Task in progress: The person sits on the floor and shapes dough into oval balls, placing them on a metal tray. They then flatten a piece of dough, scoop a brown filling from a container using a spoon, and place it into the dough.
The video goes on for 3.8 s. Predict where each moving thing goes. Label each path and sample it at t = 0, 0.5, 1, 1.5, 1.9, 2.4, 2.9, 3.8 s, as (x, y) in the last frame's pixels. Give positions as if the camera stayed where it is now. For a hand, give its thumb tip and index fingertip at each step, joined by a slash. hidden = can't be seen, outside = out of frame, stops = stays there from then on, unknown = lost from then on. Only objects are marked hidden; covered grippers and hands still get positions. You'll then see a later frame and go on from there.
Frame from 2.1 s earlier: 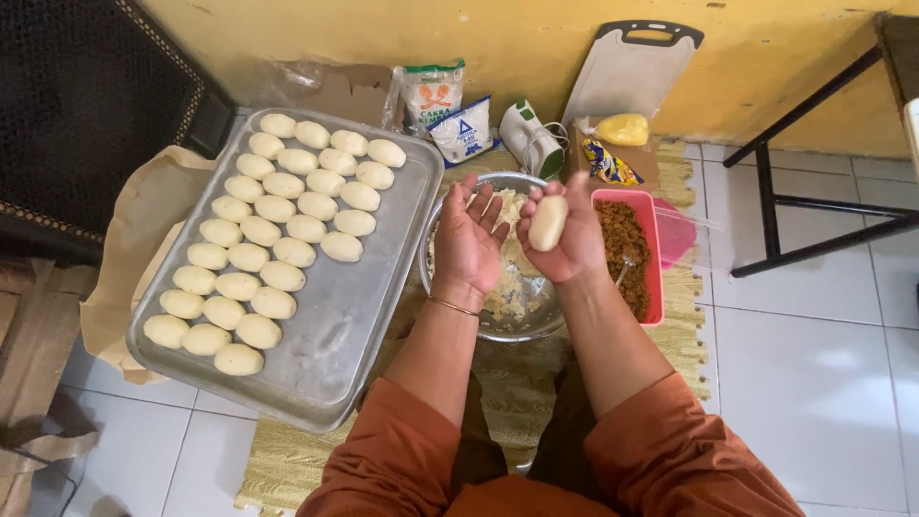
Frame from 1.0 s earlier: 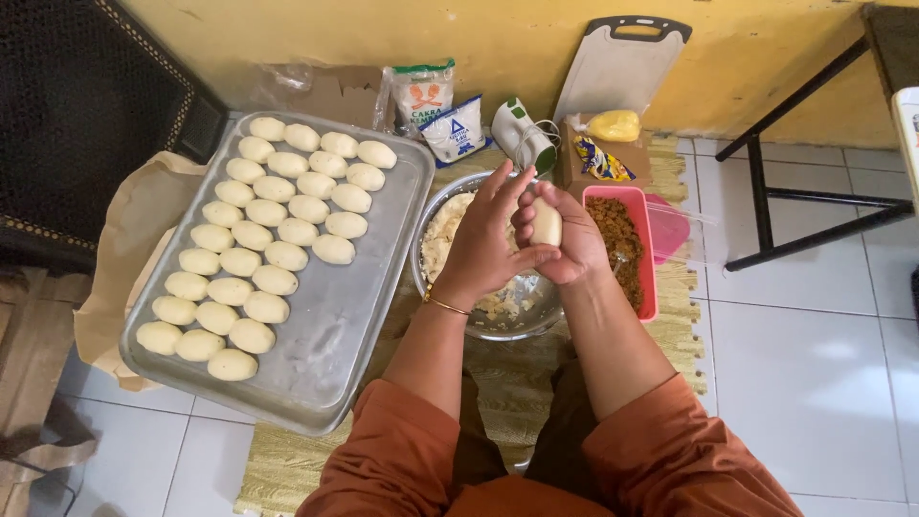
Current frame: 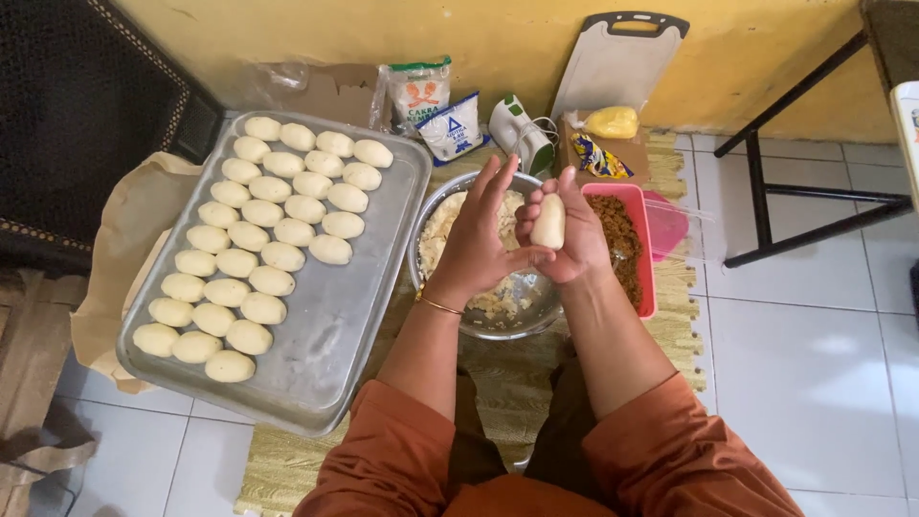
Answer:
left hand: (561, 260)/(514, 152) (564, 258)/(512, 149) (567, 258)/(513, 145) (571, 248)/(516, 149) (566, 256)/(511, 148) (558, 232)/(501, 144) (569, 249)/(509, 145) (491, 183)/(518, 167)
right hand: (574, 172)/(546, 187) (562, 176)/(535, 178) (584, 173)/(548, 182) (559, 181)/(537, 179) (573, 175)/(539, 172) (562, 178)/(539, 177) (563, 178)/(533, 172) (570, 176)/(544, 173)

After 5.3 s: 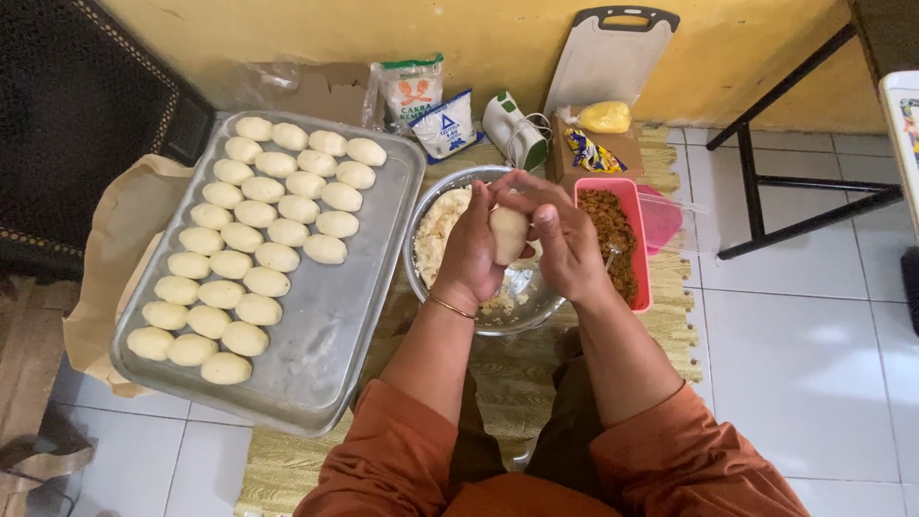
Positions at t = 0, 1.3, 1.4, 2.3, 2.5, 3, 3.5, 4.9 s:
oval dough ball: (507, 234) (494, 243) (488, 238) (497, 241) (479, 230) (453, 208) (466, 196) (494, 218)
left hand: (476, 179)/(522, 173) (416, 195)/(510, 164) (421, 192)/(506, 162) (453, 178)/(522, 194) (430, 175)/(497, 169) (413, 169)/(444, 151) (387, 191)/(444, 138) (424, 177)/(503, 136)
right hand: (544, 205)/(499, 190) (513, 253)/(506, 193) (478, 255)/(485, 213) (518, 196)/(516, 182) (544, 176)/(541, 170) (499, 211)/(499, 201) (483, 217)/(495, 190) (477, 232)/(497, 181)

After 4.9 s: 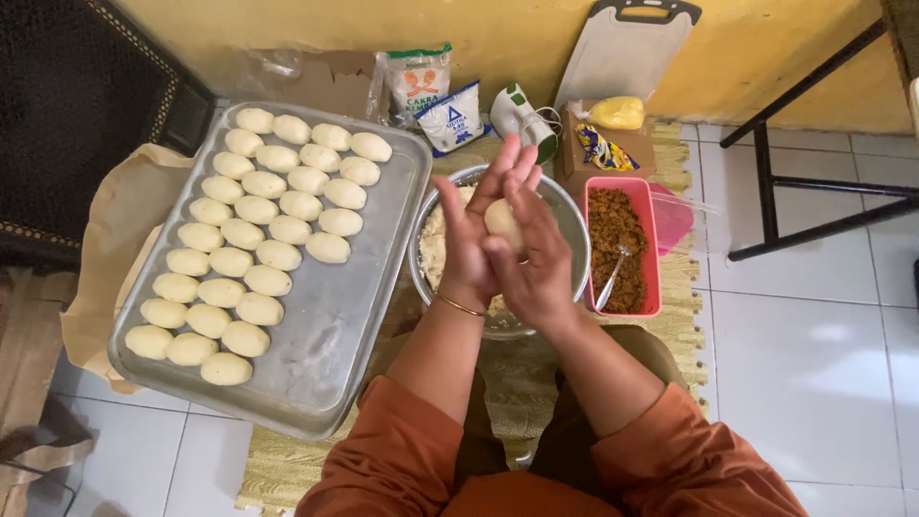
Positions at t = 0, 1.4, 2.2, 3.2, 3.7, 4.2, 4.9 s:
oval dough ball: (504, 224) (512, 222) (511, 232) (544, 214) (505, 217) (511, 213) (537, 199)
left hand: (431, 180)/(514, 137) (444, 193)/(514, 143) (450, 192)/(506, 158) (449, 175)/(503, 165) (489, 175)/(510, 178) (488, 176)/(512, 186) (435, 175)/(451, 153)
right hand: (486, 239)/(508, 186) (541, 212)/(544, 183) (521, 257)/(504, 201) (588, 173)/(540, 168) (515, 229)/(520, 205) (500, 242)/(518, 191) (573, 168)/(538, 159)

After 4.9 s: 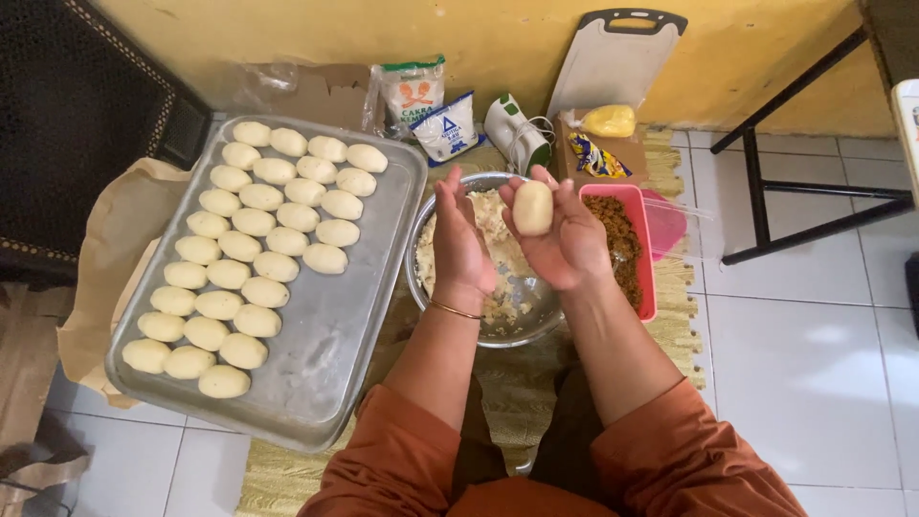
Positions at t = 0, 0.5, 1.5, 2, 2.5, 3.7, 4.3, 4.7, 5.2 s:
oval dough ball: (533, 208) (549, 220) (552, 221) (559, 217) (551, 222) (554, 222) (539, 214) (556, 221) (530, 229)
left hand: (431, 186)/(447, 164) (446, 184)/(463, 166) (448, 183)/(465, 166) (449, 183)/(465, 167) (452, 183)/(468, 167) (466, 184)/(486, 171) (469, 184)/(490, 173) (467, 183)/(488, 171) (478, 183)/(511, 173)
right hand: (568, 178)/(533, 169) (592, 173)/(544, 184) (590, 174)/(554, 183) (607, 174)/(558, 171) (583, 176)/(552, 185) (577, 176)/(548, 179) (558, 182)/(530, 166) (581, 176)/(551, 183) (572, 183)/(527, 181)

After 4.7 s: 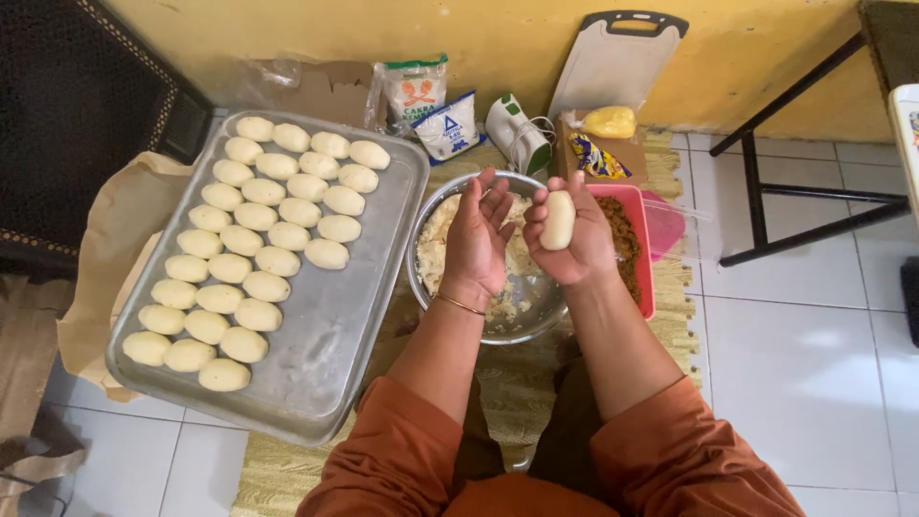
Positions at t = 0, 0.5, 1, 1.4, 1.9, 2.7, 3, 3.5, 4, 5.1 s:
oval dough ball: (557, 220) (531, 227) (515, 230) (515, 231) (544, 225) (535, 239) (532, 239) (491, 259) hidden (501, 252)
left hand: (469, 181)/(490, 169) (481, 180)/(513, 171) (453, 183)/(533, 160) (445, 184)/(536, 159) (472, 182)/(504, 183) (473, 204)/(499, 196) (466, 205)/(491, 195) (436, 199)/(508, 189) (430, 210)/(516, 177) (434, 203)/(512, 182)
right hand: (582, 175)/(552, 182) (573, 181)/(529, 179) (529, 255)/(512, 197) (521, 252)/(514, 194) (568, 182)/(528, 186) (547, 196)/(522, 198) (549, 193)/(523, 198) (506, 263)/(495, 213) (484, 281)/(476, 252) (526, 250)/(505, 205)

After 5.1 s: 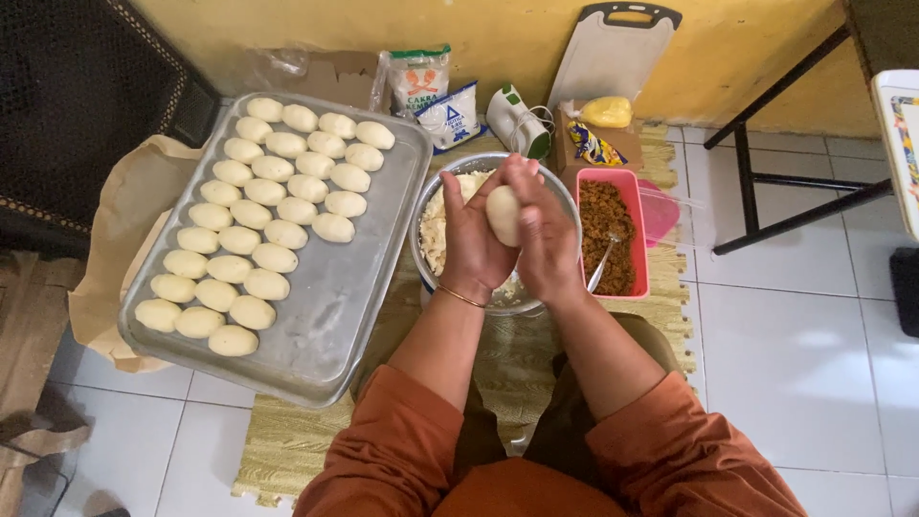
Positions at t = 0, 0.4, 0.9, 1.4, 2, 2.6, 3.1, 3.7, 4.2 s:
oval dough ball: (504, 215) (504, 219) (509, 219) (498, 216) (510, 218) (377, 259) (333, 266) (331, 253) (332, 258)
left hand: (441, 171)/(515, 152) (430, 178)/(521, 148) (436, 179)/(510, 142) (432, 173)/(513, 149) (431, 169)/(478, 154) (359, 253)/(356, 241) (321, 270)/(312, 261) (320, 268)/(310, 259) (332, 287)/(319, 274)
right hand: (528, 207)/(509, 166) (515, 230)/(506, 173) (494, 222)/(506, 184) (511, 217)/(501, 162) (520, 195)/(509, 177) (389, 268)/(381, 232) (339, 283)/(334, 251) (342, 264)/(341, 247) (435, 213)/(438, 201)

